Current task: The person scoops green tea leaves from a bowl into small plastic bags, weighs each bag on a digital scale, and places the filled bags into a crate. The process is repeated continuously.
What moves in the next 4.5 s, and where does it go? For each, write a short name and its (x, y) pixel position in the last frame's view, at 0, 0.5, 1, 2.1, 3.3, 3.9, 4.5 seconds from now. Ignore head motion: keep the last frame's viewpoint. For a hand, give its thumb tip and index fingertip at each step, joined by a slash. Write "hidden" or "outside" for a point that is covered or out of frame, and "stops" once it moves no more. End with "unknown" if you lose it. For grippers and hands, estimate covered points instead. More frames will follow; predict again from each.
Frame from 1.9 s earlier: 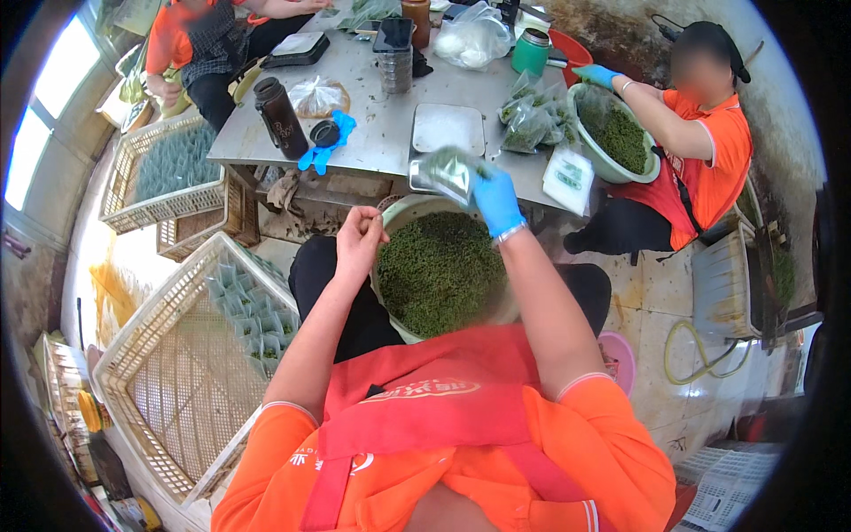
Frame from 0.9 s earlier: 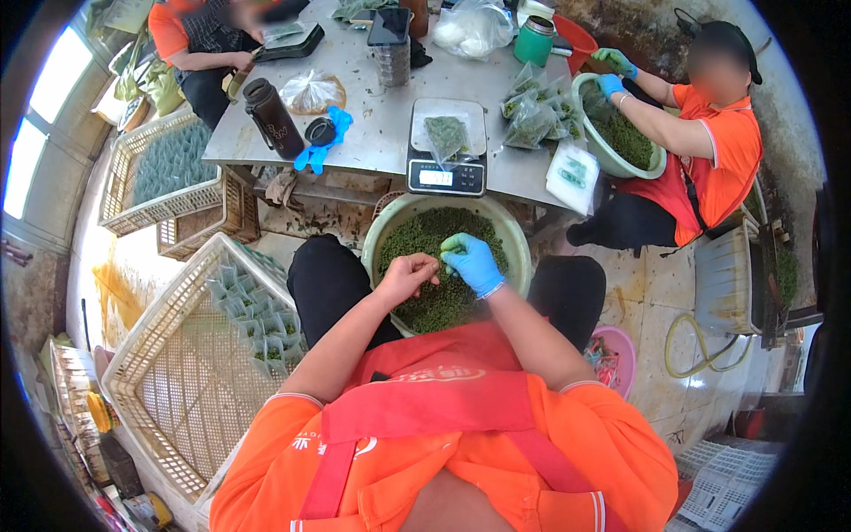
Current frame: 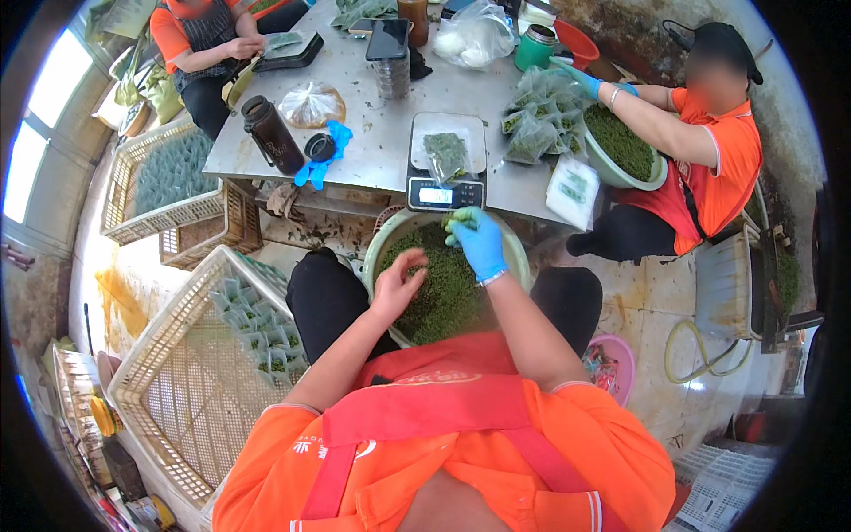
left hand: (423, 272)/(420, 254) (433, 270)/(435, 266) (435, 263)/(435, 241) (439, 209)/(450, 167) (448, 244)/(445, 236) (443, 267)/(440, 265) (440, 281)/(442, 277)
right hand: (451, 222)/(452, 218) (450, 209)/(451, 188) (446, 252)/(448, 246) (457, 177)/(467, 175) (469, 239)/(465, 231) (455, 258)/(453, 251) (473, 196)/(473, 192)

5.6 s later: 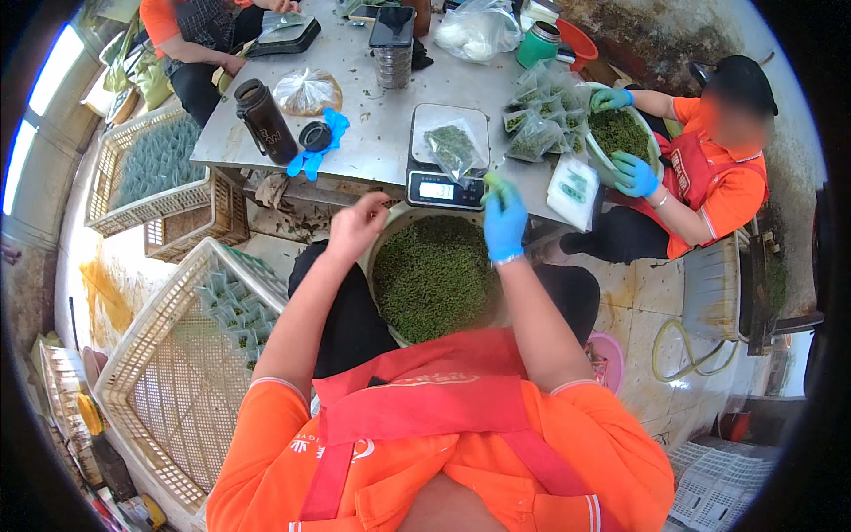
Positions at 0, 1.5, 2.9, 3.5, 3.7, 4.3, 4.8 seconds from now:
small plastic bag of green leaves: (452, 149) (379, 183) (241, 254) (181, 356) (201, 352) hidden hidden
small plastic bag of green leaves: (533, 138) (533, 138) (466, 136) (456, 144) stops
left hand: (387, 214)/(384, 200) (383, 201)/(363, 177) (225, 264)/(225, 254) (185, 352)/(185, 351) (206, 348)/(209, 354) (226, 330)/(206, 326) (343, 244)/(336, 225)
right hand: (486, 194)/(488, 178) (451, 177)/(444, 156) (478, 150)/(464, 131) (446, 276)/(448, 253) (446, 284)/(447, 270) (456, 272)/(451, 262) (465, 193)/(468, 164)

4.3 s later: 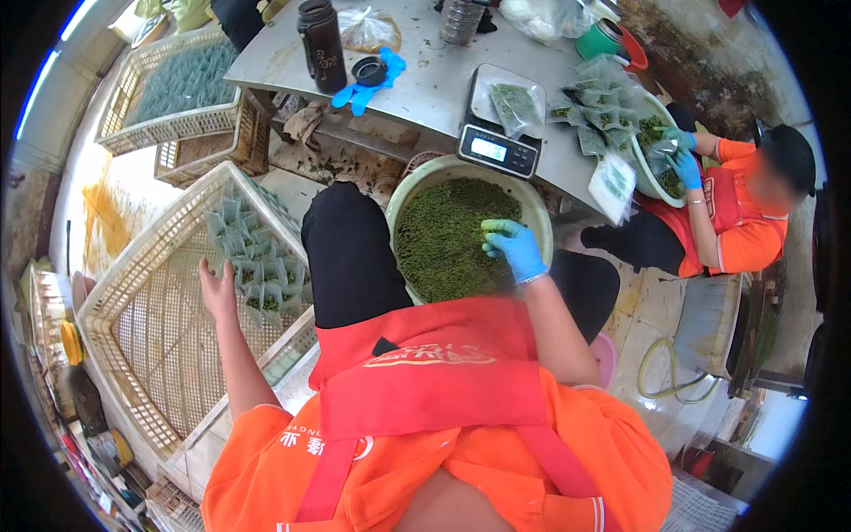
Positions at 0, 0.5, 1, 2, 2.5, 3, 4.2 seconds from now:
left hand: (229, 263)/(208, 257) (383, 183)/(380, 161) (433, 210)/(439, 193) (464, 216)/(467, 220) (451, 231)/(453, 229) (453, 238)/(454, 234) (423, 161)/(420, 155)
right hand: (488, 236)/(483, 225) (512, 158)/(518, 131) (512, 141)/(519, 131) (519, 199)/(518, 191) (530, 174)/(533, 165) (513, 169)/(518, 151) (499, 151)/(503, 128)

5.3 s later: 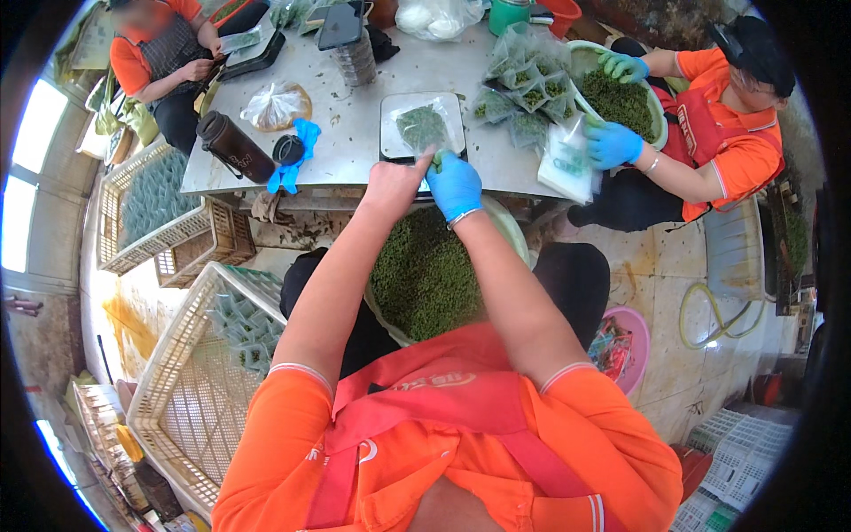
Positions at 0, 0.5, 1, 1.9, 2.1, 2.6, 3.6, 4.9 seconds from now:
small plastic bag of green leaves: (423, 130) (421, 133) (413, 126) (360, 192) (342, 188) (319, 202) (215, 325) hidden
small plastic bag of green leaves: (492, 106) (492, 106) (492, 106) (492, 106) (483, 95) (431, 104) (411, 137) (411, 137)
left hand: (408, 180)/(433, 146) (402, 207)/(419, 179) (363, 198)/(354, 182) (367, 213)/(351, 181) (355, 196)/(329, 181) (307, 207)/(303, 198) (215, 323)/(206, 329) (406, 267)/(402, 246)
right hand: (428, 162)/(438, 163) (447, 206)/(447, 198) (420, 157)/(417, 148) (371, 214)/(364, 203) (461, 122)/(459, 98) (454, 115)/(440, 97) (459, 279)/(456, 257) (426, 194)/(427, 189)

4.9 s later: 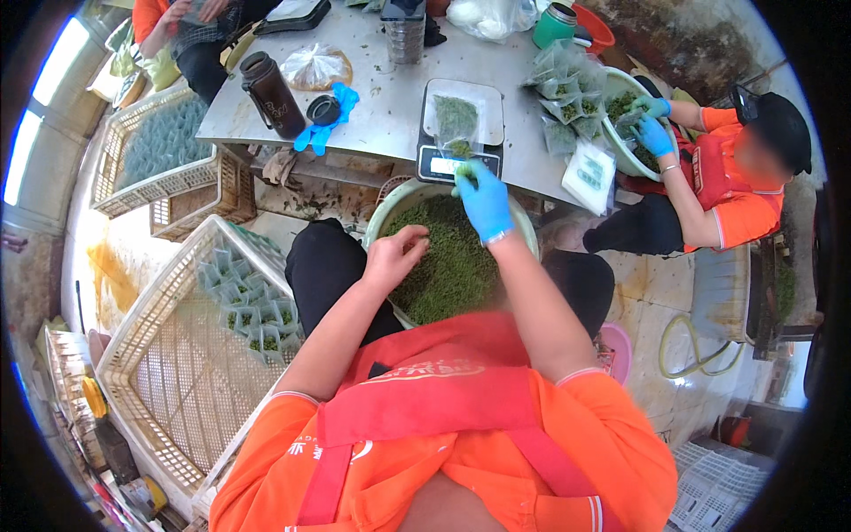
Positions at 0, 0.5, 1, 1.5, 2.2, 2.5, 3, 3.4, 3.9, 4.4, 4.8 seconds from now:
small plastic bag of green leaves: (456, 122) (456, 122) (456, 122) (456, 122) (456, 122) (456, 122) (456, 122) (456, 122) (456, 122) (454, 122) (417, 131)
left hand: (424, 247)/(423, 226) (427, 240)/(429, 231) (408, 219)/(412, 224) (410, 220)/(414, 224) (438, 254)/(440, 251) (424, 244)/(421, 243) (416, 232)/(417, 234) (428, 242)/(428, 248) (430, 255)/(427, 252) (386, 176)/(383, 172) (386, 161)/(377, 138)
right hand: (457, 178)/(458, 174) (443, 237)/(440, 234) (467, 174)/(463, 160) (454, 199)/(456, 178) (445, 245)/(445, 238) (457, 233)/(454, 225) (463, 184)/(457, 172) (434, 245)/(433, 237) (454, 227)/(449, 219) (445, 178)/(452, 152) (423, 157)/(421, 148)

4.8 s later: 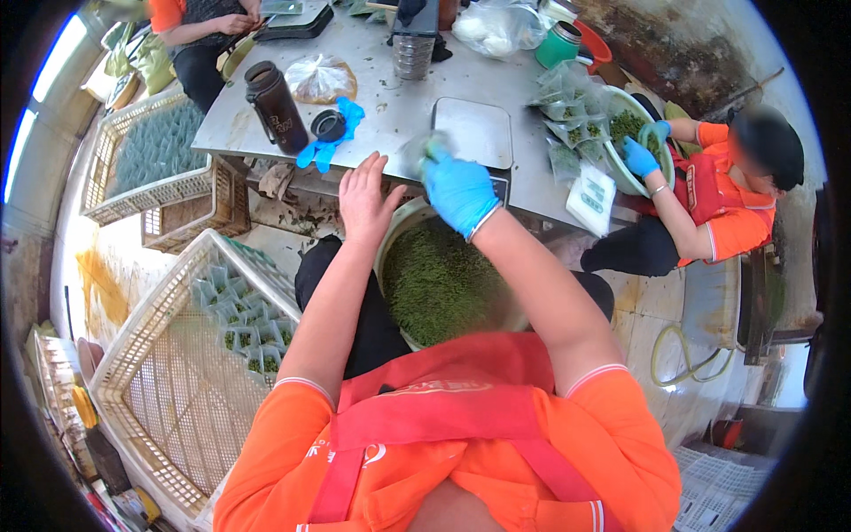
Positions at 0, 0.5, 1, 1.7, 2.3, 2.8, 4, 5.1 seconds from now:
small plastic bag of green leaves: (428, 152) (393, 179) (375, 178) (258, 207) (206, 308) hidden hidden hidden
small plastic bag of green leaves: (562, 161) (562, 161) (569, 171) (473, 140) stops
left hand: (394, 181)/(386, 158) (389, 205)/(375, 163) (382, 180)/(356, 167) (254, 220)/(250, 214) (213, 306)/(199, 318) (199, 305)/(191, 304) (432, 276)/(427, 267) (427, 269)/(427, 269)
right hand: (434, 179)/(431, 169) (407, 206)/(392, 194) (553, 189)/(563, 172) (483, 163)/(476, 147) (456, 267)/(451, 250) (449, 305)/(452, 289) (445, 291)/(447, 281) (471, 271)/(470, 262)

